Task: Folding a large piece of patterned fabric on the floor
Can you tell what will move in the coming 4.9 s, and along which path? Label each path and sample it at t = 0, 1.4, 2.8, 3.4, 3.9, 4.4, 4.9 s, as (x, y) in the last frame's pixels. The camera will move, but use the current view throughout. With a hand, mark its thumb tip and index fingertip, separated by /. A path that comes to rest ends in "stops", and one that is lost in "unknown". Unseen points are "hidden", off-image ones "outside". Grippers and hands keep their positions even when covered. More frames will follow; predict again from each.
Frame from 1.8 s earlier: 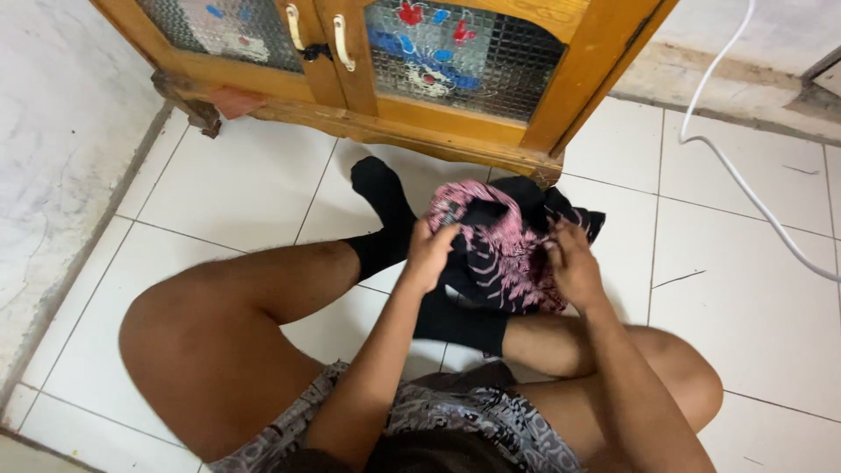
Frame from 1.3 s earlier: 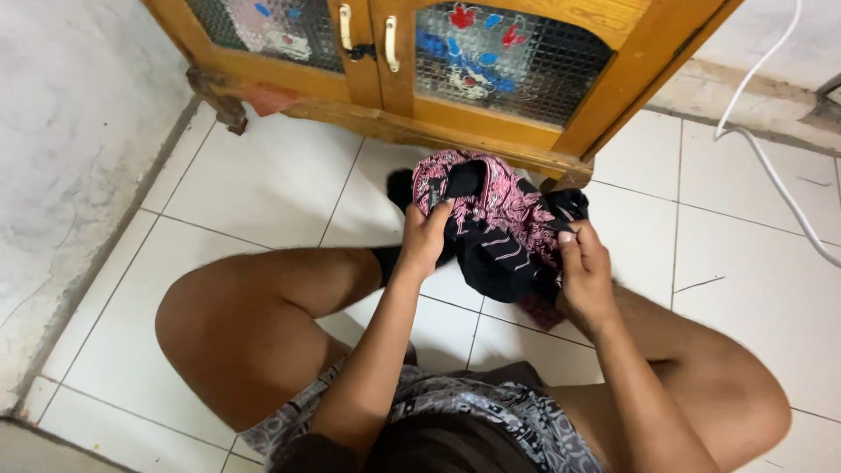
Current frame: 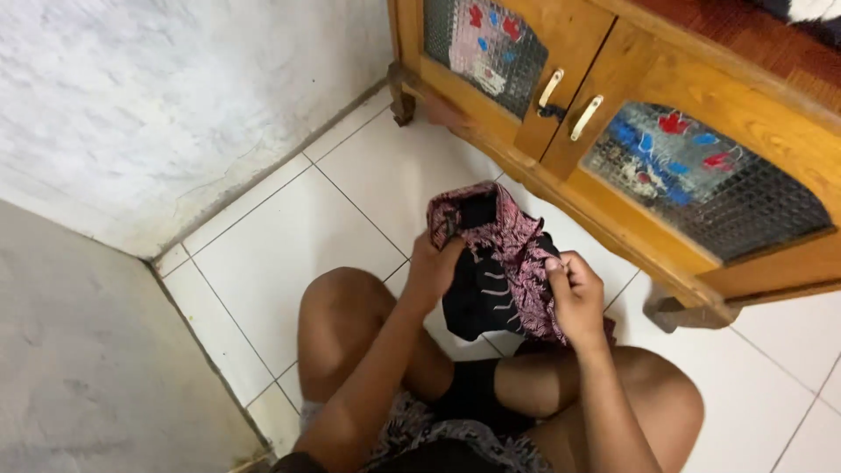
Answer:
black and pink patterned shirt: (499, 267) (448, 267) (422, 385) (426, 329) (430, 328) (409, 340) (404, 347)
left hand: (465, 241)/(468, 236) (420, 279)/(416, 265) (392, 415)/(368, 393) (334, 392)/(304, 380) (417, 383)/(412, 357) (340, 386)/(308, 375) (315, 381)/(302, 357)
right hand: (553, 261)/(548, 275) (460, 258)/(467, 261) (448, 348)/(452, 349) (464, 312)/(466, 300) (456, 318)/(453, 302) (455, 320)/(460, 324) (457, 305)/(458, 312)

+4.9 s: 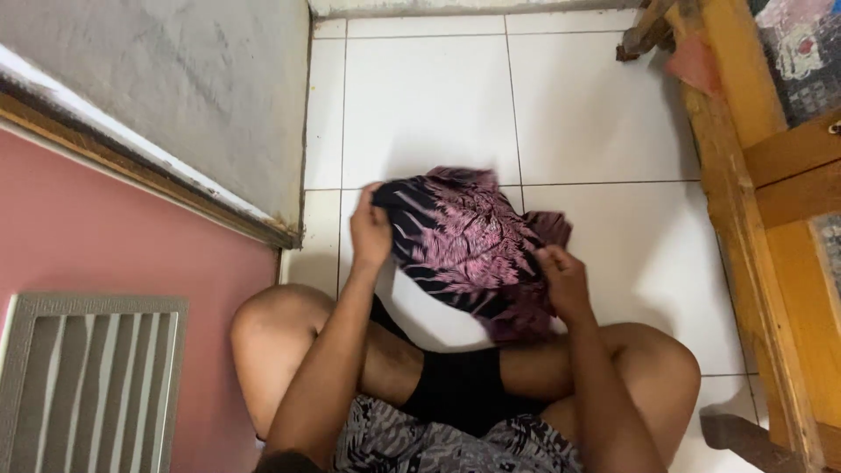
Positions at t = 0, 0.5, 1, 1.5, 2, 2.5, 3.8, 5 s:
black and pink patterned shirt: (468, 244) (441, 229) (449, 226) (426, 194) (417, 187) (424, 190) (437, 209) (505, 209)
left hand: (377, 207)/(383, 178) (469, 269)/(479, 248) (457, 300)/(481, 255) (353, 214)/(357, 193) (429, 262)/(437, 221) (411, 238)/(430, 200) (414, 233)/(405, 218) (434, 249)/(433, 232)
right hand: (541, 249)/(535, 256) (502, 266)/(513, 245) (523, 259)/(527, 254) (664, 247)/(671, 245) (525, 268)/(523, 239) (583, 235)/(587, 243) (503, 241)/(495, 221) (486, 284)/(487, 250)

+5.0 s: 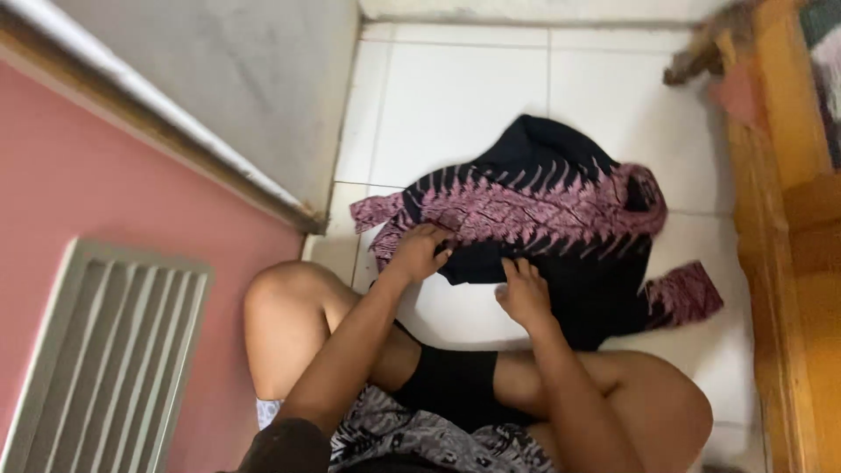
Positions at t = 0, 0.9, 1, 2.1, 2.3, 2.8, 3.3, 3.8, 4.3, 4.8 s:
black and pink patterned shirt: (526, 221) (507, 248) (507, 248) (519, 222) (515, 222) (500, 230) (509, 236) stops
left hand: (450, 251)/(451, 235) (400, 295)/(412, 281) (397, 296)/(408, 285) (407, 288)/(404, 256) (398, 262)/(403, 256) (402, 269)/(411, 262) (409, 280)/(400, 265) (463, 298)/(464, 267) (463, 294)/(462, 259) (434, 287)/(411, 255)
right hand: (497, 292)/(503, 260) (485, 306)/(494, 281) (490, 299)/(499, 279) (538, 307)/(533, 279) (549, 286)/(547, 274) (530, 318)/(531, 302) (560, 338)/(555, 322) (604, 313)/(610, 286) (632, 323)/(633, 315) (552, 319)/(561, 281)

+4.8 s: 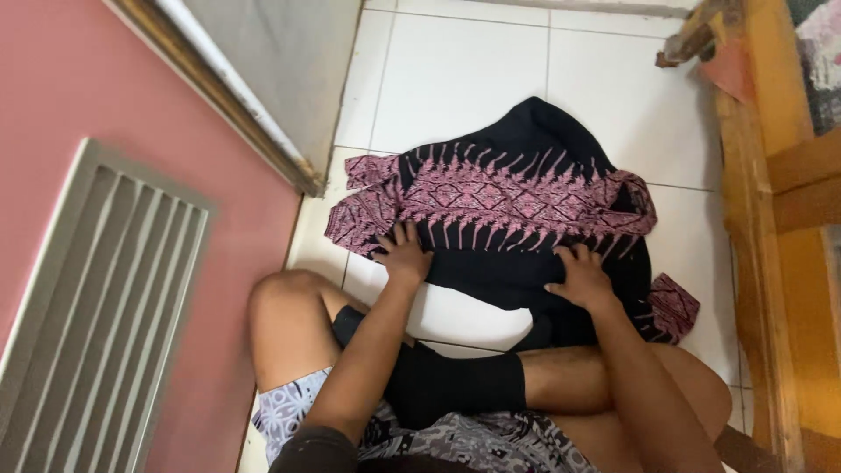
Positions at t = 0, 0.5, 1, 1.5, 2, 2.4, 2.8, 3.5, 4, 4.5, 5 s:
black and pink patterned shirt: (506, 210) (505, 209) (501, 233) (506, 236) (510, 230) (511, 232) (512, 232) (494, 239) (493, 239) (498, 243) (501, 245)
left hand: (432, 253)/(410, 222) (441, 270)/(438, 233) (429, 263)/(420, 269) (455, 280)/(463, 236) (477, 256)/(465, 219) (480, 255)/(462, 210) (475, 250)/(465, 216) (356, 203)/(360, 198) (423, 256)/(422, 247) (456, 210)/(454, 203) (510, 195)/(499, 179)
right hand: (547, 287)/(557, 251) (547, 291)/(548, 266) (555, 312)/(553, 307) (596, 248)/(598, 233) (588, 226)/(598, 227) (615, 221)/(626, 225) (586, 218)/(597, 204) (509, 295)/(505, 255) (511, 304)/(511, 269) (568, 242)/(568, 225) (575, 220)/(575, 210)

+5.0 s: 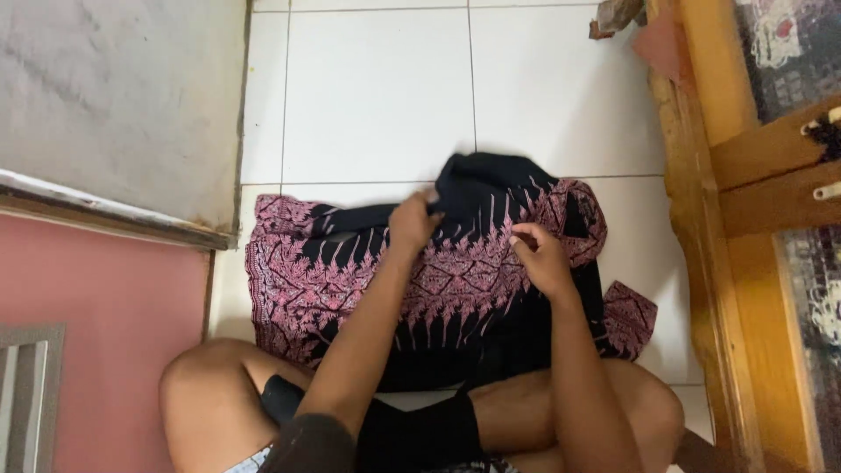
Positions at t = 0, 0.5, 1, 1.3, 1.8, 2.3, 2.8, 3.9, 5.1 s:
black and pink patterned shirt: (440, 273) (441, 293) (439, 287) (436, 283) (441, 279) (432, 287) (434, 282) (436, 277) (427, 289)
left hand: (443, 215)/(430, 198) (455, 255)/(460, 251) (431, 207)/(430, 146) (402, 277)/(402, 255) (428, 284)/(413, 247) (415, 295)/(393, 257) (434, 231)/(424, 211) (298, 285)/(258, 258) (272, 312)/(261, 260)
right hand: (512, 241)/(512, 227) (488, 262)/(483, 252) (502, 267)/(501, 257) (485, 260)/(484, 250) (503, 273)/(523, 248) (514, 278)/(518, 265) (491, 254)/(496, 224) (440, 298)/(439, 286) (372, 228)/(370, 219)

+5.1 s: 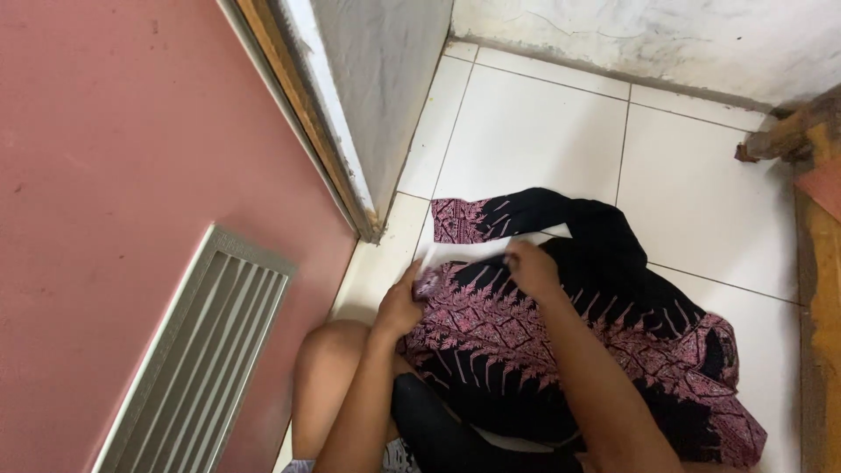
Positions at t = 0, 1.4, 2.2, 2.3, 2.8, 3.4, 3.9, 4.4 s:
left hand: (425, 309)/(424, 260) (442, 241)/(454, 220) (451, 239)/(448, 233) (454, 237)/(448, 231) (457, 203)/(452, 180) (479, 248)/(477, 220) (473, 338)/(484, 310) (491, 373)/(495, 355)
right hand: (507, 262)/(505, 254) (525, 268)/(522, 252) (517, 283)/(522, 266) (517, 283)/(522, 266) (518, 283)/(523, 266) (508, 279)/(524, 255) (528, 301)/(540, 273) (612, 385)/(609, 368)

